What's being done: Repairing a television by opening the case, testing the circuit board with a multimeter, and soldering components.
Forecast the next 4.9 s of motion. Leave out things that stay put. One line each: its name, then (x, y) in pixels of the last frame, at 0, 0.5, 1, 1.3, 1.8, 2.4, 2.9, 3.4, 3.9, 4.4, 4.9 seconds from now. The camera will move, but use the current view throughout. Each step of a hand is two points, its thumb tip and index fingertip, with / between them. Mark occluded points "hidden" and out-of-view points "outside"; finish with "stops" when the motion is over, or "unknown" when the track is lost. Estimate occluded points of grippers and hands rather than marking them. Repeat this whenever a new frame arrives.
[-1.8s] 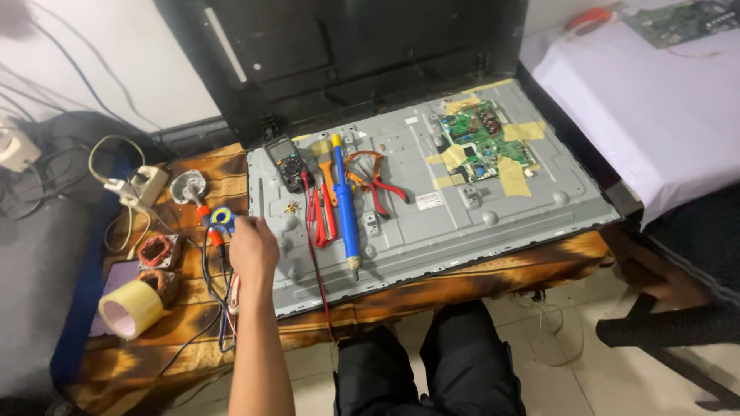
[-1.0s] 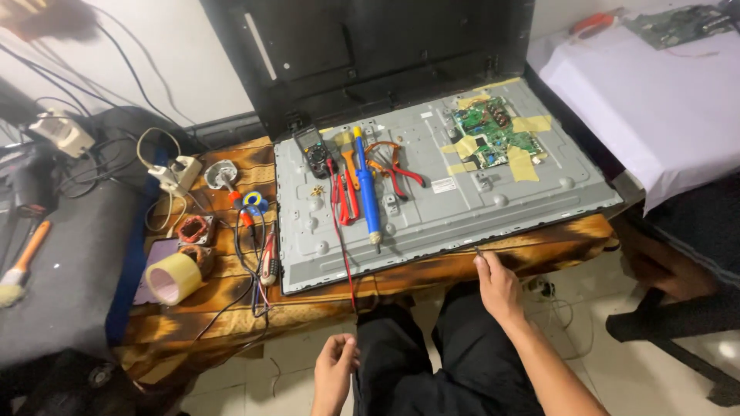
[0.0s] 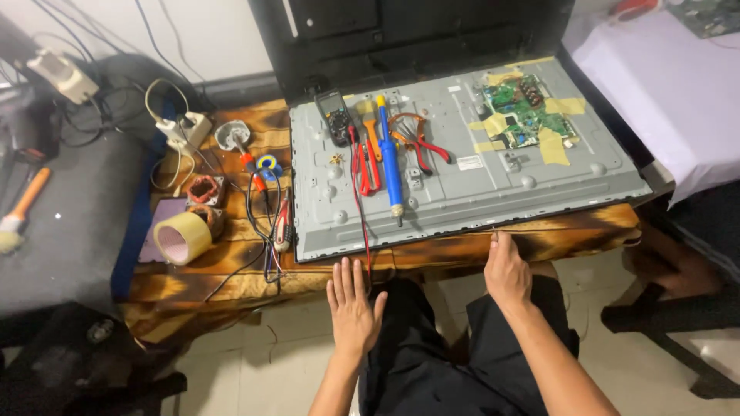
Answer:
thin metal tweezers: (496, 233) (495, 242) (492, 244) (492, 247) (479, 249) (499, 172) (473, 176) (462, 151) (453, 153) stops
left hand: (386, 293)/(356, 263) (386, 284)/(356, 258) (384, 287)/(356, 258) (385, 290)/(356, 257) (389, 297)/(355, 257) (392, 296)/(355, 259) (390, 294)/(353, 260) (392, 285)/(350, 264) (389, 282)/(348, 264) (392, 276)/(345, 265) (392, 275)/(348, 260)
right hand: (493, 245)/(496, 240) (482, 261)/(497, 240) (489, 261)/(497, 240) (484, 259)/(493, 241) (485, 260)/(476, 249) (510, 175)/(505, 170) (484, 187)/(481, 180) (465, 171)/(465, 153) (646, 132)/(651, 138) (624, 154)/(625, 162) (625, 154)/(635, 151)

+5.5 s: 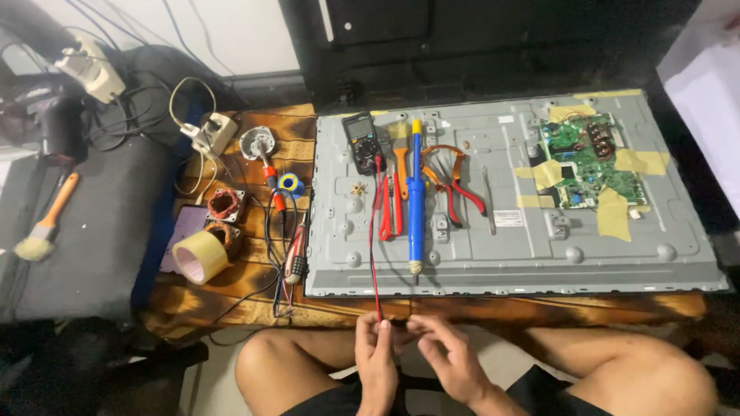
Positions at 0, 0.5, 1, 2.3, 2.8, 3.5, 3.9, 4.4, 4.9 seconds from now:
red multimeter probe with lead: (377, 295) (407, 344) (488, 327) (627, 175) (626, 180) stops
black multimeter probe with lead: (410, 318) (418, 332) (489, 331) hidden (568, 165) (566, 173) (564, 178) (561, 180) (561, 184)
left hand: (382, 321)/(386, 320) (350, 281)/(359, 292) (330, 279)/(349, 280) unknown
right hand: (422, 342)/(412, 320) (485, 357)/(479, 348) (596, 329)/(590, 319) (642, 148)/(614, 146) (605, 163)/(602, 162) stops

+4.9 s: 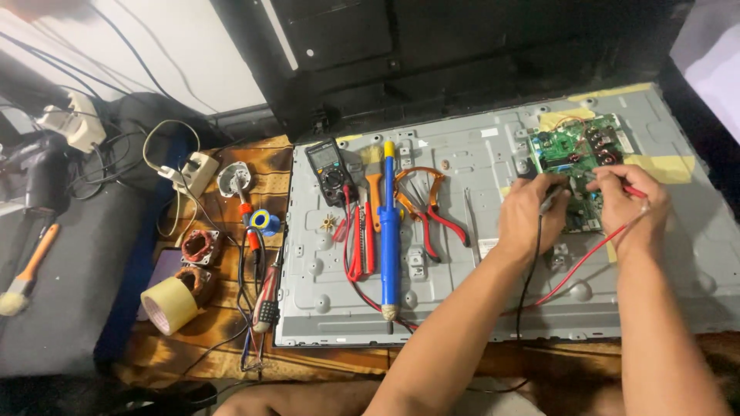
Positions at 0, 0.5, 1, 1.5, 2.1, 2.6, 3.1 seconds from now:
black multimeter probe with lead: (550, 199) (550, 196) (556, 193) (557, 193) (559, 191) stops

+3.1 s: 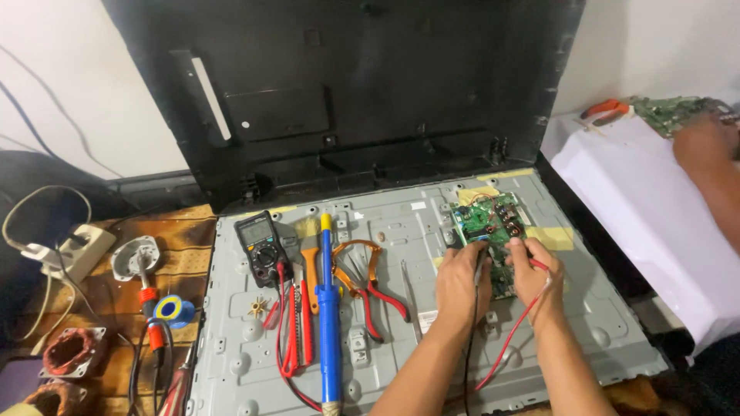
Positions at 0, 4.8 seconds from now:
red multimeter probe with lead: (534, 263) (396, 256)
black multimeter probe with lead: (481, 261) (381, 266)
television panel with grey metal back: (416, 300) (423, 275)
left hand: (487, 262)/(486, 247) (222, 390)/(196, 400)
right hand: (514, 240)/(507, 246) (568, 410)/(560, 395)

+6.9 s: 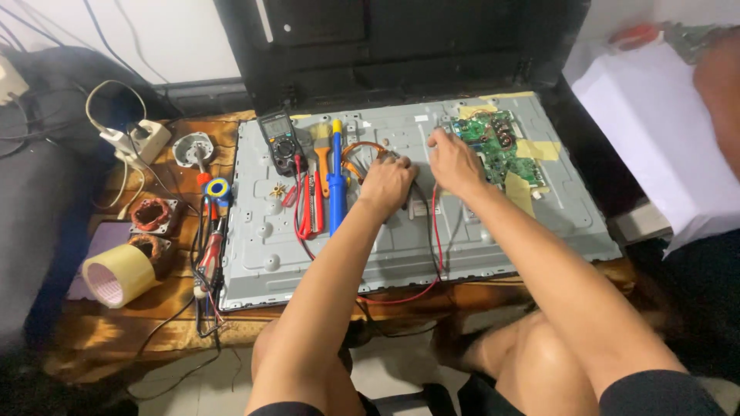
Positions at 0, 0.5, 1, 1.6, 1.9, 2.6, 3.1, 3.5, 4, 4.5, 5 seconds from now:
red multimeter probe with lead: (441, 156) (498, 147) (490, 137) (489, 135) (483, 133) (484, 137) (489, 134) (486, 135) (414, 146) stops
black multimeter probe with lead: (405, 176) (414, 151) (438, 144) (444, 147) (448, 145) (447, 145) (447, 144) (447, 140) (404, 144) (439, 240) (439, 240)
left hand: (404, 178)/(415, 170) (417, 144)/(416, 138) (447, 146)/(445, 134) (453, 148)/(454, 137) (455, 150)/(455, 138) (453, 149)/(454, 138) (453, 150)/(454, 138) (451, 148)/(451, 132) (398, 147)/(402, 140) (475, 195)/(474, 163) (480, 189)/(478, 167)
right hand: (437, 154)/(431, 144) (483, 140)/(488, 138) (474, 131)/(472, 132) (476, 130)/(477, 134) (473, 128)/(474, 135) (473, 127)/(476, 137) (475, 127)/(475, 131) (470, 128)/(472, 130) (465, 159)/(452, 157) (542, 147)/(542, 129) (526, 156)/(522, 144)

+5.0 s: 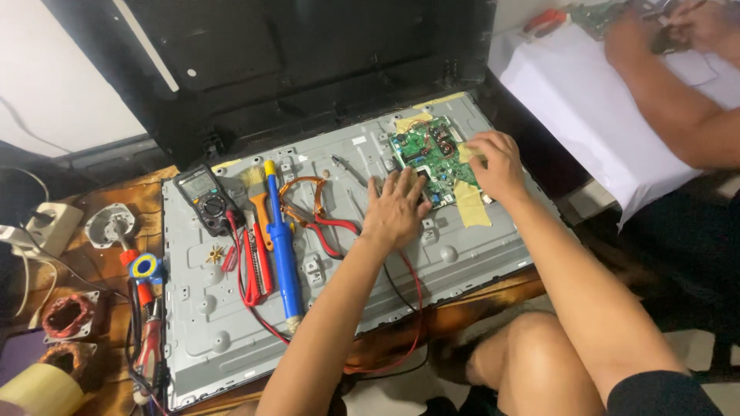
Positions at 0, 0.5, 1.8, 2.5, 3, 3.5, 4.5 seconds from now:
strip of yellow masking tape: (468, 153) (461, 156) (490, 142) stops
left hand: (430, 203)/(424, 179) (433, 203)/(422, 178) (432, 204)/(420, 179) (432, 204)/(428, 178) (432, 205)/(430, 182) (413, 192)/(412, 164) (423, 190)/(423, 178)
right hand: (469, 157)/(463, 146) (457, 162)/(463, 157) (509, 132)/(514, 136) (460, 183)/(450, 180) (487, 211)/(496, 216) (460, 190)/(481, 194) (462, 178)/(449, 174)

